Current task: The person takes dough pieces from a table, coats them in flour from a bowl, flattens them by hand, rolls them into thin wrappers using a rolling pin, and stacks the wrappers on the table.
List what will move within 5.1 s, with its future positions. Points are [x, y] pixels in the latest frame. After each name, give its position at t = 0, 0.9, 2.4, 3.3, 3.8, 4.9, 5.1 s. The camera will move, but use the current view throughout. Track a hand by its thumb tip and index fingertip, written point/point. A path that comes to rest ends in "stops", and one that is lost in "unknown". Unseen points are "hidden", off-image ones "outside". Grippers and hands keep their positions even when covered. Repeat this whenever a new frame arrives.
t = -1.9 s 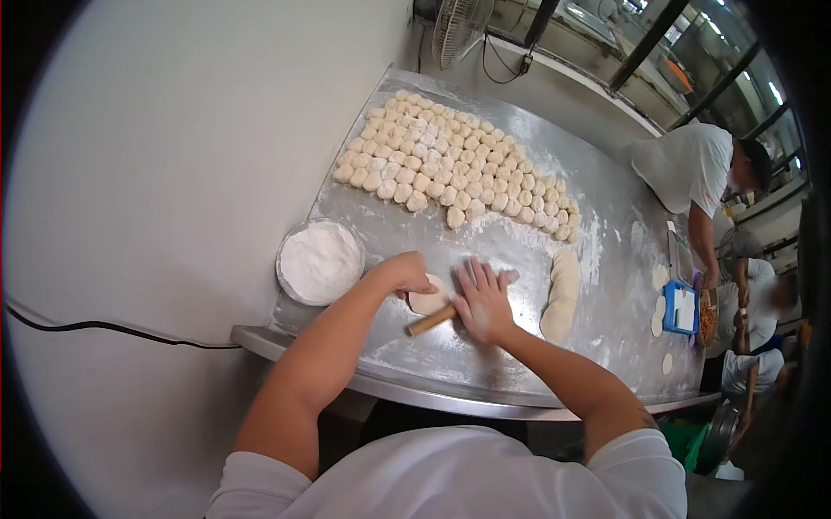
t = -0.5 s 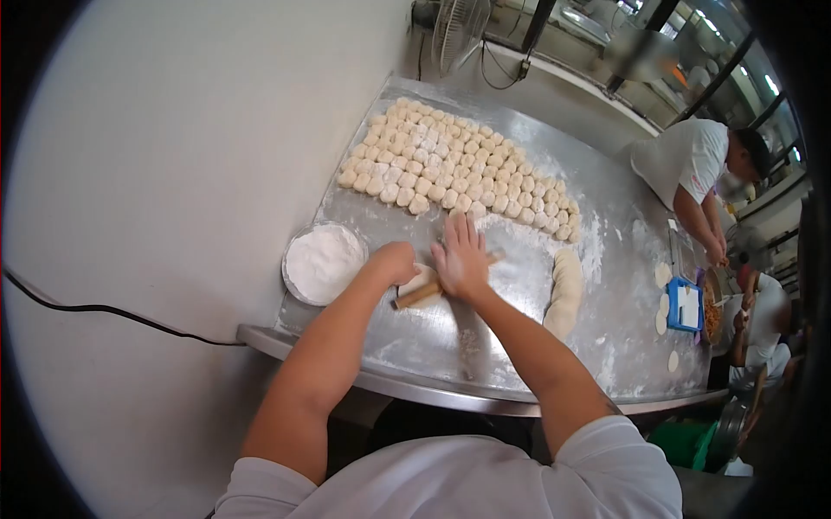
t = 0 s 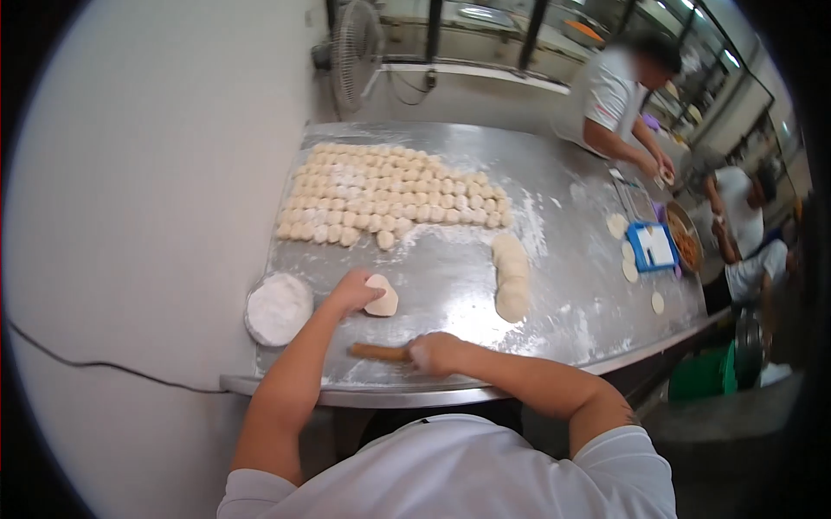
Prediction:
wooden rolling pin: [406, 354] [454, 357] [433, 360] [439, 325] [419, 310] [425, 318] [405, 293]
flat round dough wrapper: [379, 296] [515, 308] stops
pale dough piece: [386, 240] [386, 240] [416, 287] [402, 290] [385, 312] [379, 301] [374, 302]
left hand: [385, 296]/[380, 289] [526, 304]/[521, 290] [422, 294]/[423, 278] [406, 291]/[399, 282] [392, 312]/[379, 312] [379, 300]/[372, 305] [376, 298]/[364, 302]
right hand: [417, 368]/[419, 364] [433, 360]/[425, 357] [442, 368]/[436, 368] [444, 325]/[441, 318] [401, 307]/[407, 275] [421, 321]/[419, 296] [381, 272]/[390, 240]

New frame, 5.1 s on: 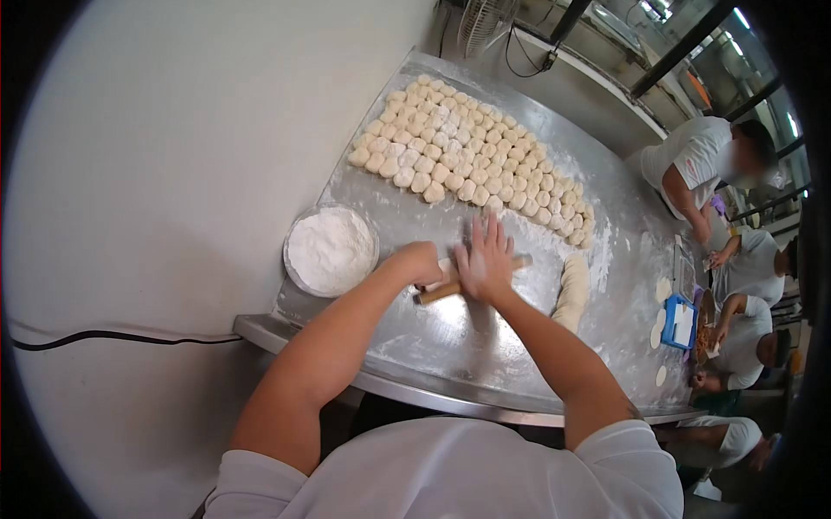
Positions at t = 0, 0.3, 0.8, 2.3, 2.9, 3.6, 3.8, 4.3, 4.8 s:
wooden rolling pin: [475, 280] [475, 288] [463, 264] [475, 363] [469, 349] [471, 352] [469, 353] [467, 359] [474, 351]
pale dough piece: [440, 278] [444, 271] [435, 268] [599, 290] [664, 291] stops
pale dough piece: [434, 193] [434, 193] [434, 193] [434, 193] [434, 193] [392, 195] [341, 252] [456, 288] [462, 281]
left hand: [442, 274]/[425, 271] [446, 264]/[431, 260] [442, 260]/[427, 257] [607, 293]/[602, 279] [458, 245]/[449, 241] [394, 208]/[396, 193] [340, 256]/[340, 241] [452, 295]/[458, 281] [491, 264]/[476, 259]
right hand: [459, 248]/[480, 217] [468, 265]/[483, 242] [453, 217]/[472, 191] [463, 373]/[456, 364] [474, 359]/[477, 353] [475, 363]/[479, 354] [474, 365]/[479, 357] [473, 370]/[477, 361] [483, 360]/[483, 348]

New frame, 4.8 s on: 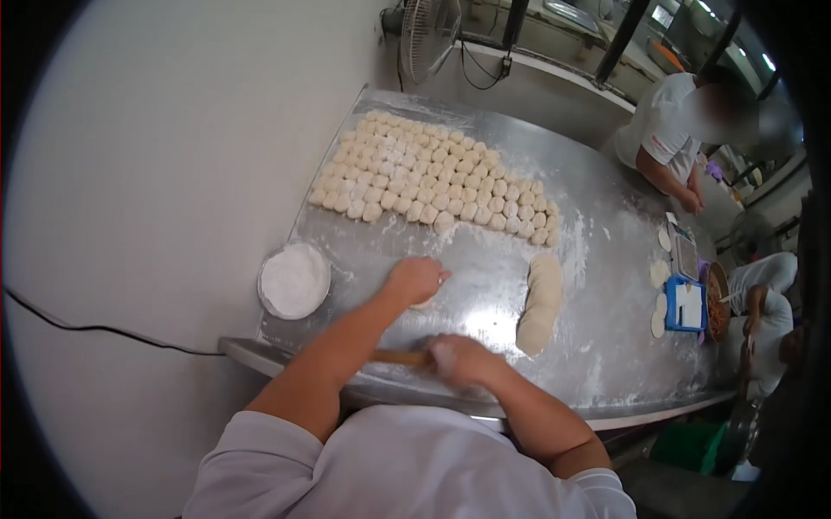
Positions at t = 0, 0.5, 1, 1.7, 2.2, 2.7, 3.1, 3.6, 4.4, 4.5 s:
wooden rolling pin: [428, 359] [445, 333] [437, 291] [444, 310] [433, 291] [422, 280] [421, 294] [441, 328] [442, 355] [435, 358]
pale dough piece: [422, 296] [420, 309] [422, 298] [429, 299] [423, 293] [416, 297] [412, 298] [411, 293] [655, 244] [655, 244]
left hand: [445, 276]/[432, 274] [421, 316]/[417, 302] [422, 288]/[411, 289] [411, 287]/[400, 291] [401, 282]/[392, 280] [393, 282]/[382, 280] [387, 293]/[379, 294] [391, 297]/[382, 287] [504, 274]/[505, 259] [468, 262]/[470, 245]
right hand: [437, 367]/[438, 356] [441, 338]/[447, 312] [423, 262]/[441, 233] [439, 295]/[450, 267] [421, 266]/[437, 241] [403, 245]/[422, 217] [402, 271]/[417, 240] [434, 340]/[433, 322] [429, 364]/[428, 357] [429, 366]/[428, 360]

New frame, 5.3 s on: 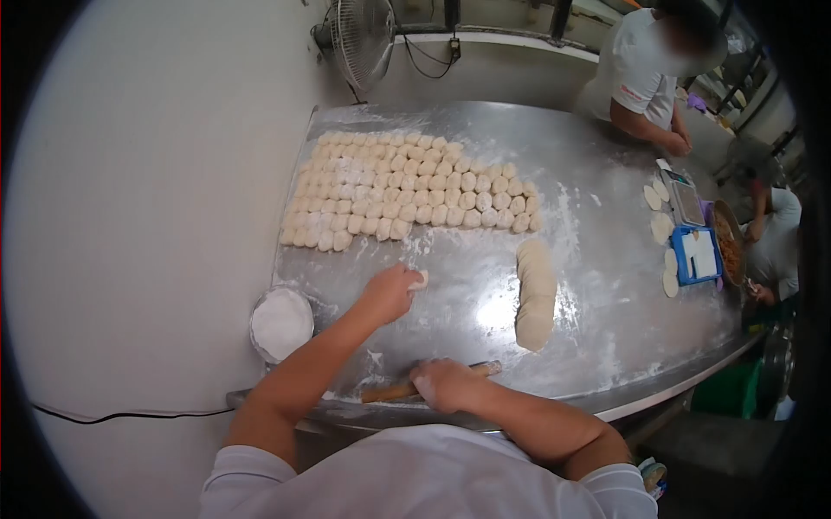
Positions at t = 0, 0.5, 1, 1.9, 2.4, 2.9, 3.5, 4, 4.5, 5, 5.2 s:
wooden rolling pin: [431, 383] [429, 382] [446, 351] [411, 305] [408, 295] [410, 310] [403, 306] [413, 325] [411, 330] [404, 321] [399, 314]
pale dough piece: [417, 279] [428, 292] [429, 300] [384, 318] [385, 318] [385, 318] [379, 314] [374, 317] [374, 310] [372, 310] [366, 318]
left hand: [412, 291]/[416, 279] [449, 277]/[436, 281] [432, 294]/[422, 280] [389, 306]/[384, 307] [382, 307]/[370, 308] [381, 317]/[370, 315] [376, 309]/[365, 311] [367, 310]/[360, 313] [367, 302]/[361, 306] [369, 295]/[360, 296] [367, 303]/[356, 304]
right hand: [429, 392]/[423, 384] [428, 390]/[422, 380] [441, 359]/[439, 349] [390, 281]/[400, 245] [382, 260]/[395, 228] [389, 289]/[396, 256] [379, 288]/[384, 253] [405, 326]/[406, 296] [406, 331]/[406, 301] [397, 320]/[397, 288] [387, 307]/[387, 273]

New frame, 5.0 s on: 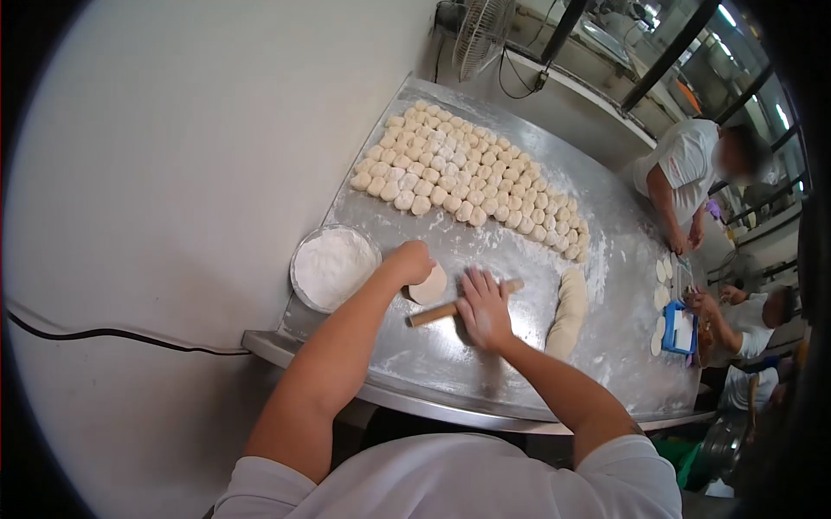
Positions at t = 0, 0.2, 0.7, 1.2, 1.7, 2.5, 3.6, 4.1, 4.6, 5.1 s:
wooden rolling pin: [465, 304] [463, 295] [468, 312] [466, 310] [464, 304] [471, 322] [482, 364] [477, 369] stops
pale dough piece: [427, 284] [421, 291] [423, 288] [424, 282] [428, 291] [424, 283] [657, 298] stops
pale dough piece: [464, 213] [464, 213] [464, 213] [464, 213] [464, 213] [464, 213] [464, 213] [462, 208] [482, 240] [455, 291]
left hand: [433, 268]/[418, 266] [432, 276]/[415, 273] [429, 281]/[416, 279] [424, 272]/[413, 267] [434, 276]/[426, 275] [437, 282]/[425, 270] [531, 286]/[525, 284] [467, 222]/[474, 209] [487, 248]/[487, 235] [458, 300]/[465, 284]
right hand: [459, 301]/[468, 270] [454, 285]/[464, 253] [466, 320]/[472, 288] [463, 316]/[469, 286] [461, 308]/[468, 278] [470, 331]/[474, 313] [480, 377]/[478, 371] [479, 380]/[477, 374] stops

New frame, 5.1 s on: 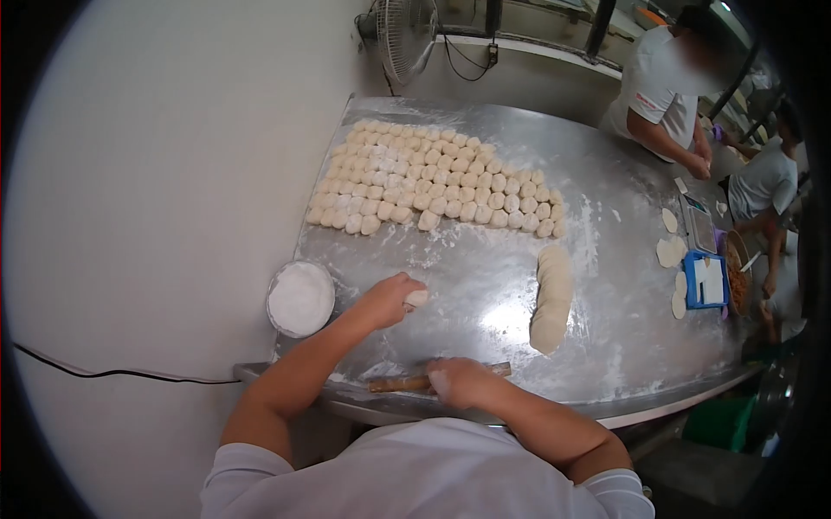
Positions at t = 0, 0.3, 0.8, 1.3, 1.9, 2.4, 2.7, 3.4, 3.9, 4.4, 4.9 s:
wooden rolling pin: [439, 379] [439, 376] [441, 376] [452, 342] [465, 329] [453, 286] [477, 325] [473, 322] [462, 314] [442, 290] [438, 280]
pale dough piece: [417, 298] [422, 297] [432, 290] [411, 309] [432, 334] [427, 322] [434, 320] [431, 311] [430, 309] [418, 307] [414, 296]
left hand: [416, 308]/[422, 291] [433, 277]/[422, 280] [452, 267]/[439, 270] [417, 312]/[413, 298] [438, 336]/[430, 327] [431, 305]/[420, 306] [433, 310]/[427, 313] [427, 313]/[420, 313] [422, 298]/[415, 297] [417, 290]/[408, 290] [414, 292]/[404, 290]
right hand: [436, 388]/[438, 381] [436, 389]/[440, 379] [439, 388]/[440, 378] [460, 345]/[456, 337] [448, 329]/[462, 294] [417, 260]/[435, 224] [471, 323]/[476, 296] [469, 317]/[476, 290] [451, 306]/[457, 280] [419, 264]/[431, 235] [405, 249]/[420, 215]

